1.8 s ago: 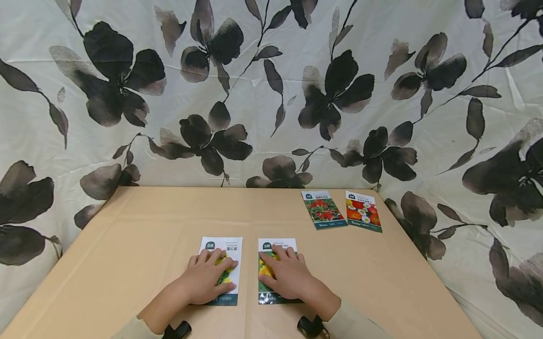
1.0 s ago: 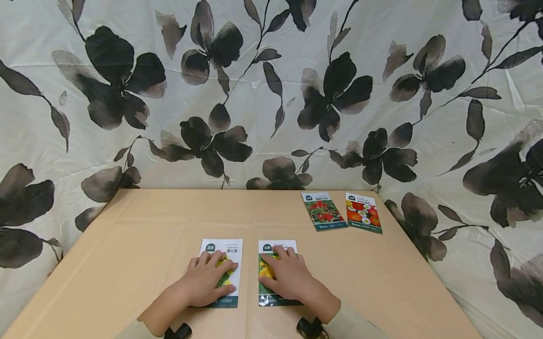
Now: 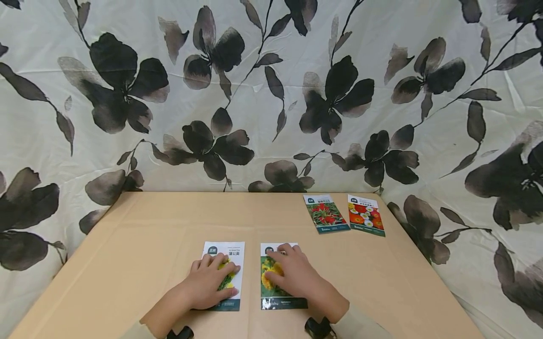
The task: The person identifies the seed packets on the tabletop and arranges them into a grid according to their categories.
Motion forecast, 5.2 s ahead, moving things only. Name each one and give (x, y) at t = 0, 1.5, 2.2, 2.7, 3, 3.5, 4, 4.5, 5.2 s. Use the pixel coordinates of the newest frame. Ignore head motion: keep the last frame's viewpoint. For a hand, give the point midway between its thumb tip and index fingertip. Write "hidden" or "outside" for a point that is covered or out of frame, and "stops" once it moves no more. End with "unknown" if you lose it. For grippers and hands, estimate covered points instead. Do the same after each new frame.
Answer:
right hand: (262, 267) (292, 231) (301, 220) (309, 215) (312, 212) stops

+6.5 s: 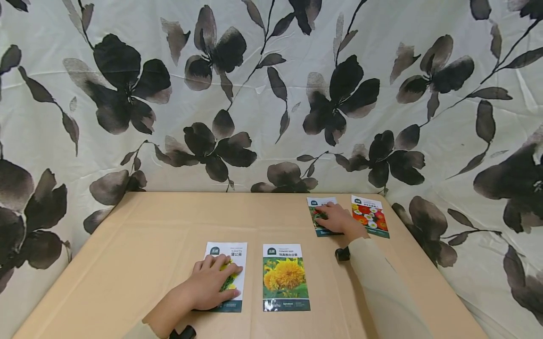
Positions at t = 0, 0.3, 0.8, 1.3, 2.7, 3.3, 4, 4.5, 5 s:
green seed packet with red fruit and foliage: (327, 216) (327, 216) (325, 217) (324, 219) (324, 219) (324, 218) (322, 219) (320, 219) (317, 222)
right hand: (314, 215) (314, 215) (313, 217) (311, 218) (311, 220) (310, 219) (307, 219) (305, 219) (302, 221)

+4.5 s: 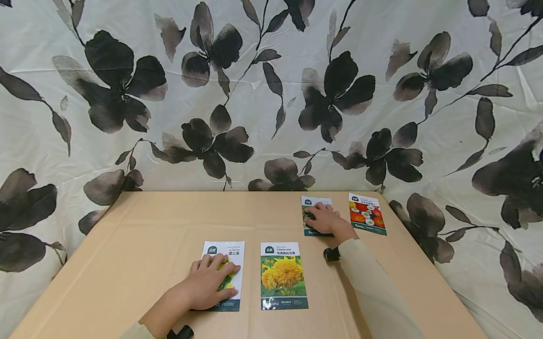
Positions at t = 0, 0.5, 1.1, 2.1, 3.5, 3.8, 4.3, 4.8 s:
green seed packet with red fruit and foliage: (318, 216) (315, 219) (314, 220) (308, 219) (302, 219) (300, 219) (298, 219) (295, 219)
right hand: (304, 216) (300, 219) (299, 221) (292, 219) (286, 219) (284, 219) (282, 219) (279, 218)

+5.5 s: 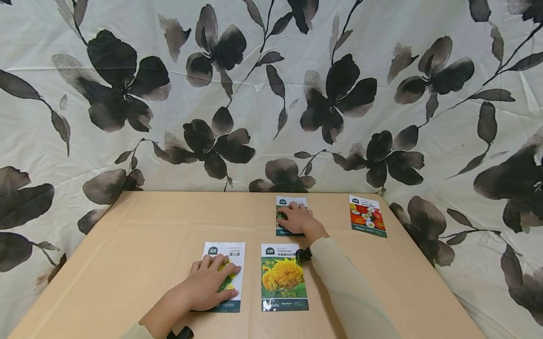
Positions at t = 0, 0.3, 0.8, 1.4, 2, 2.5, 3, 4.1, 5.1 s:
green seed packet with red fruit and foliage: (292, 216) (291, 216) (291, 216) (288, 216) (285, 216) (282, 216) (279, 216) (274, 217) (268, 220)
right hand: (276, 216) (276, 216) (276, 216) (272, 216) (268, 216) (265, 217) (263, 217) (258, 217) (251, 220)

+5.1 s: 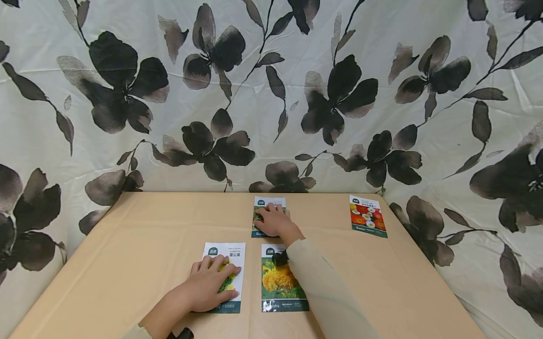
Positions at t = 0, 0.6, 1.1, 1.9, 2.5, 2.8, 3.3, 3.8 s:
green seed packet with red fruit and foliage: (269, 217) (267, 217) (263, 217) (258, 217) (253, 217) (251, 217) stops

